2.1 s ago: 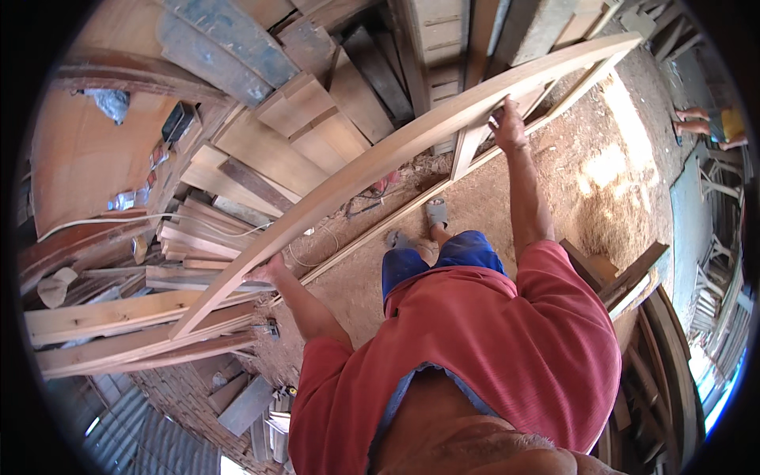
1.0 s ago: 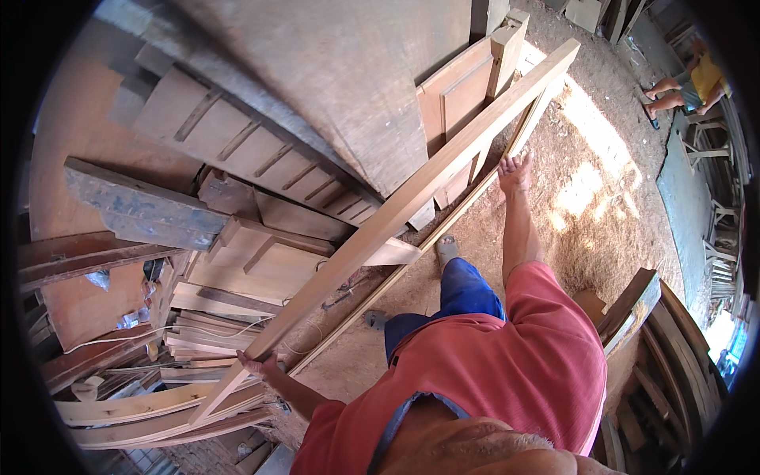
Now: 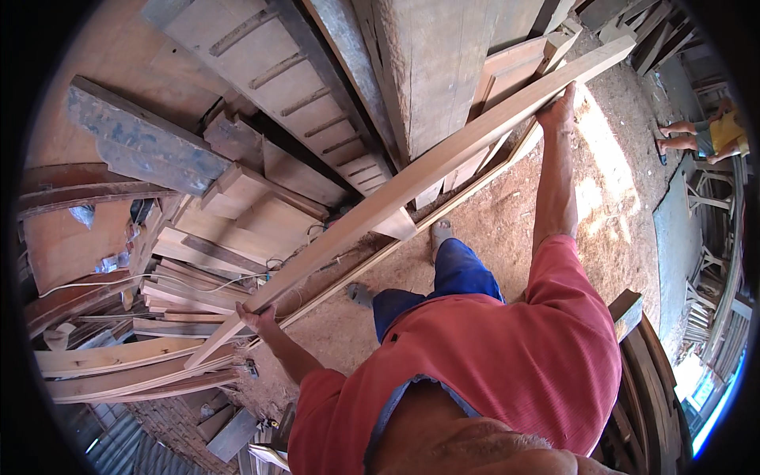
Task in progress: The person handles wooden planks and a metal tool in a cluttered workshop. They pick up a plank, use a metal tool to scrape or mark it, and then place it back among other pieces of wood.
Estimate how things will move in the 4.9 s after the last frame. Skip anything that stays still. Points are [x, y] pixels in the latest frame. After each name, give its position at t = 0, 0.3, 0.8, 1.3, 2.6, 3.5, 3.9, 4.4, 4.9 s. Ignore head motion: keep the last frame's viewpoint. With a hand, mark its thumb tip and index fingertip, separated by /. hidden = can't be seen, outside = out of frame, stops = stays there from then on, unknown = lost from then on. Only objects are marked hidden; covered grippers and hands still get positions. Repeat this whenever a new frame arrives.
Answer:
long pale wooden plank: [398, 192] [385, 206] [382, 206] [367, 219] [369, 219] [365, 220] [363, 222] [382, 204] [371, 208]
left hand: [234, 301]/[243, 296] [235, 305]/[244, 300] [237, 305]/[244, 302] [238, 308]/[247, 300] [258, 308]/[260, 288] [261, 309]/[260, 293] [251, 311]/[252, 294] [251, 304]/[253, 288] [251, 302]/[252, 285]
right hand: [572, 85]/[552, 74] [575, 82]/[553, 71] [554, 73]/[538, 71] [548, 109]/[528, 112] [543, 108]/[517, 96] [528, 104]/[503, 93] [525, 109]/[496, 102] [526, 126]/[502, 111] [520, 127]/[495, 116]

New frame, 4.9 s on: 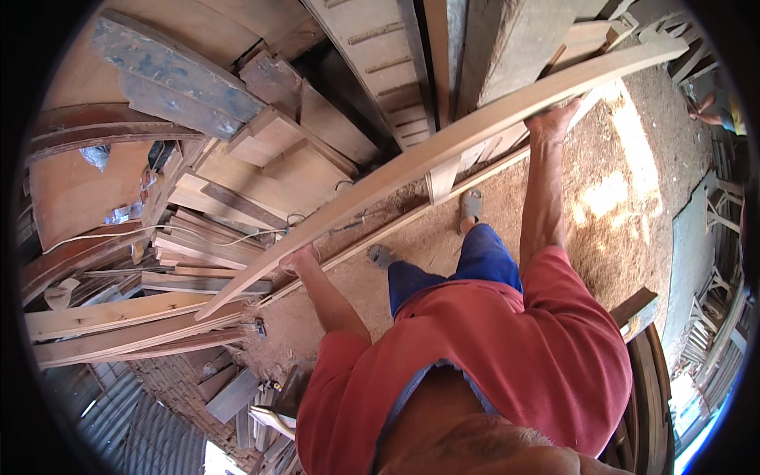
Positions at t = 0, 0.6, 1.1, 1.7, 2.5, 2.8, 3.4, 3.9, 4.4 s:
long pale wooden plank: [418, 160] [409, 180] [401, 186] [417, 175] [424, 175] [424, 171] [416, 176] [443, 181] [444, 173]
left hand: [272, 254]/[275, 237] [275, 272]/[280, 254] [256, 273]/[260, 257] [308, 256]/[307, 243] [318, 253]/[321, 237] [304, 263]/[306, 248] [279, 270]/[279, 253] [325, 258]/[330, 242] [336, 263]/[341, 245]
right hand: [573, 102]/[548, 88] [578, 96]/[551, 79] [566, 109]/[544, 93] [580, 82]/[554, 69] [611, 85]/[574, 63] [618, 71]/[594, 60] [588, 91]/[566, 73] [624, 74]/[599, 57] [622, 58]/[593, 38]

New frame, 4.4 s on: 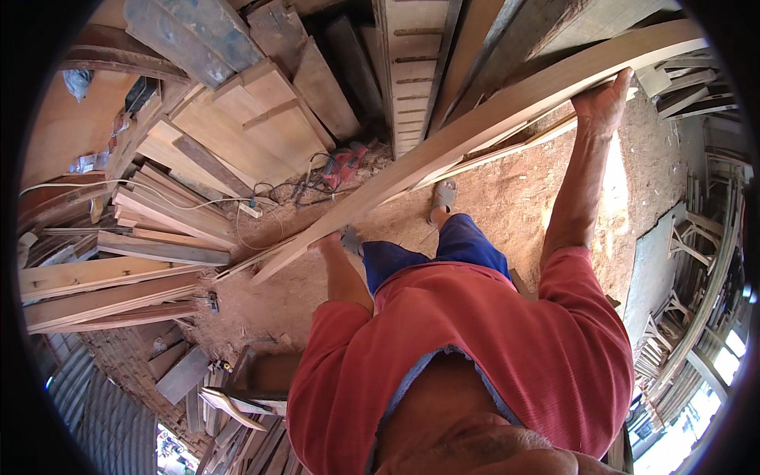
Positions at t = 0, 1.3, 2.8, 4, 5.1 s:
long pale wooden plank: [437, 151] [551, 56] [540, 91] [455, 131] [455, 157]
left hand: [303, 239]/[308, 221] [397, 175]/[409, 155] [411, 188]/[419, 158] [321, 220]/[326, 194] [298, 246]/[298, 221]
right hand: [631, 76]/[606, 54] [673, 35]/[668, 24] [679, 72]/[665, 41] [670, 56]/[644, 33] [654, 82]/[627, 67]

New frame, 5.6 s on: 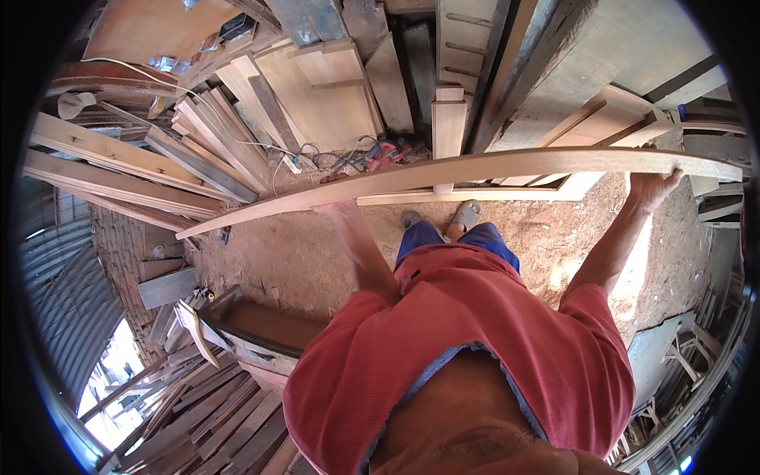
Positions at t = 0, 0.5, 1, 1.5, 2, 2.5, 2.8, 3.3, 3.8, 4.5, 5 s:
long pale wooden plank: [457, 170] [413, 212] [401, 238] [445, 239] [483, 243] [469, 256] [456, 247] [461, 237] [453, 228] [448, 212] [448, 212]
left hand: [304, 196]/[319, 183] [329, 231]/[340, 206] [332, 259]/[339, 236] [334, 254]/[343, 243] [354, 262]/[361, 245] [352, 273]/[362, 260] [363, 254]/[368, 258] [373, 243]/[376, 249] [381, 228]/[385, 232] [402, 212]/[395, 214] [419, 240]/[418, 240]
right hand: [679, 170]/[662, 148] [643, 207]/[633, 196] [611, 217]/[614, 212] [605, 219]/[598, 216] [596, 213]/[586, 218] [583, 242]/[571, 234] [559, 231]/[558, 236] [537, 224]/[536, 234] [527, 221]/[530, 233] [484, 210]/[485, 209] [493, 294]/[490, 297]

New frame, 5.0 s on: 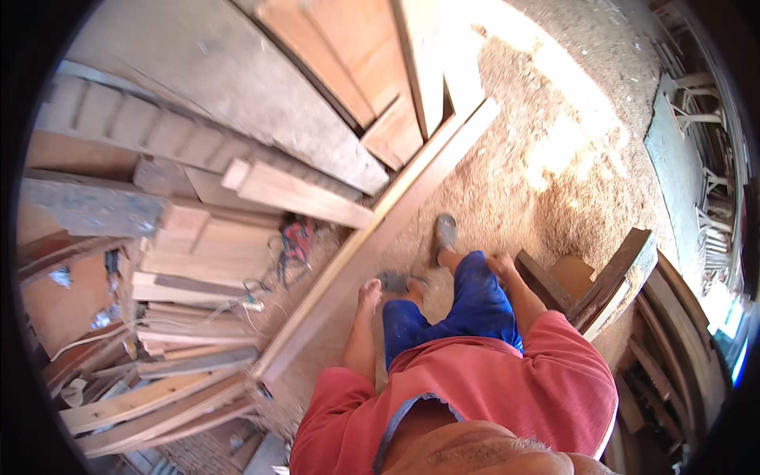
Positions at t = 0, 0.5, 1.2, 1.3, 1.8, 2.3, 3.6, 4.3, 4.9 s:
left hand: [379, 280]/[380, 280] [370, 242]/[368, 242] [497, 128]/[493, 131] [490, 117]/[487, 119] [498, 27]/[494, 31] [519, 91]/[518, 96] [475, 7]/[451, 39] [470, 16]/[446, 39] [466, 30]/[442, 52]
right hand: [488, 260]/[489, 263] [521, 233]/[522, 230] [604, 154]/[598, 156] [602, 154]/[598, 158] [601, 112]/[601, 112] outside outside/[465, 0] [490, 6]/[477, 7] [447, 22]/[432, 18]

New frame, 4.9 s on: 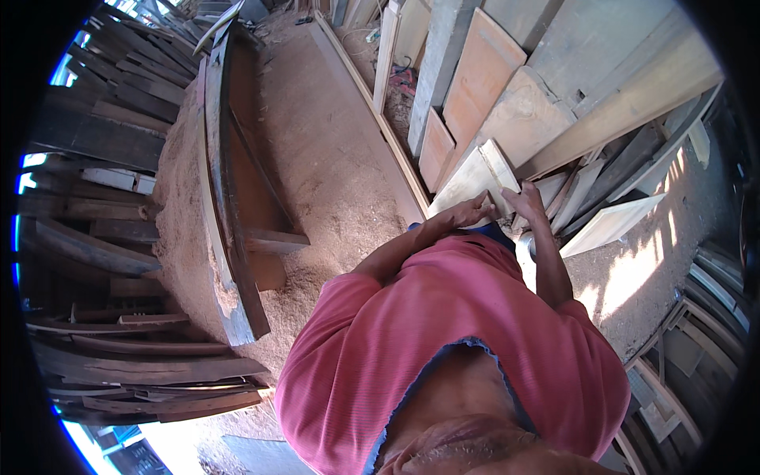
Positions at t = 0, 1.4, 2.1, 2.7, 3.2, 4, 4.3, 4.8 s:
long wooden strip with red end: [205, 178] [205, 178] [205, 178] [205, 178] [205, 178] [217, 121] [219, 118] [225, 124]
left hand: [493, 208]/[484, 191] [379, 272]/[379, 273] [327, 263]/[329, 266] [308, 190]/[313, 190] [241, 123]/[239, 129] [211, 97]/[206, 104] [213, 93]/[205, 101] [217, 94]/[210, 107]
right hand: [504, 192]/[515, 192] [496, 279]/[495, 284] [418, 216]/[420, 220] [396, 186]/[401, 192] [326, 62]/[328, 65] [278, 58]/[280, 59] [234, 53]/[241, 52] [224, 62]/[233, 58]

